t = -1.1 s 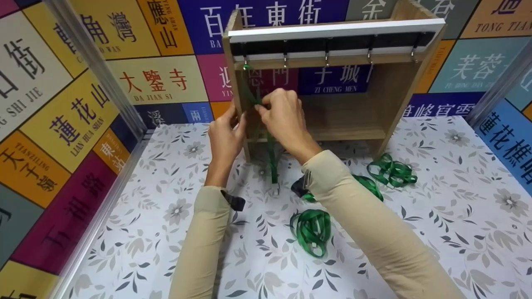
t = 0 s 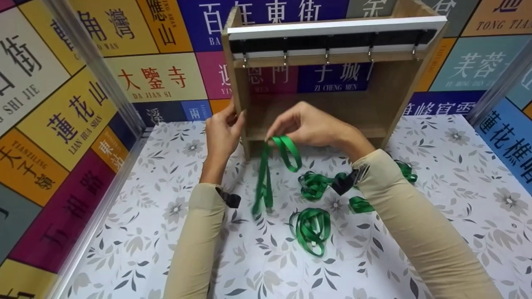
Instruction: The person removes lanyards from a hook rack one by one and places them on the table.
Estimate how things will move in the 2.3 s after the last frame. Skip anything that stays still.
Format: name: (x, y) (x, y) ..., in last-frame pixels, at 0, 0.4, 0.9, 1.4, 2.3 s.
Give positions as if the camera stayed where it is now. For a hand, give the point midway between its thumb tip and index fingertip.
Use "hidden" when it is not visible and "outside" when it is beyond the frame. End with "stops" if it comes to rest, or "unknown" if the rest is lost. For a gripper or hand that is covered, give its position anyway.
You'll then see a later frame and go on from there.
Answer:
green lanyard: (271, 164) (286, 174) (270, 191) (271, 186) hidden
right hand: (275, 138) (287, 142) (267, 170) (267, 161) unknown

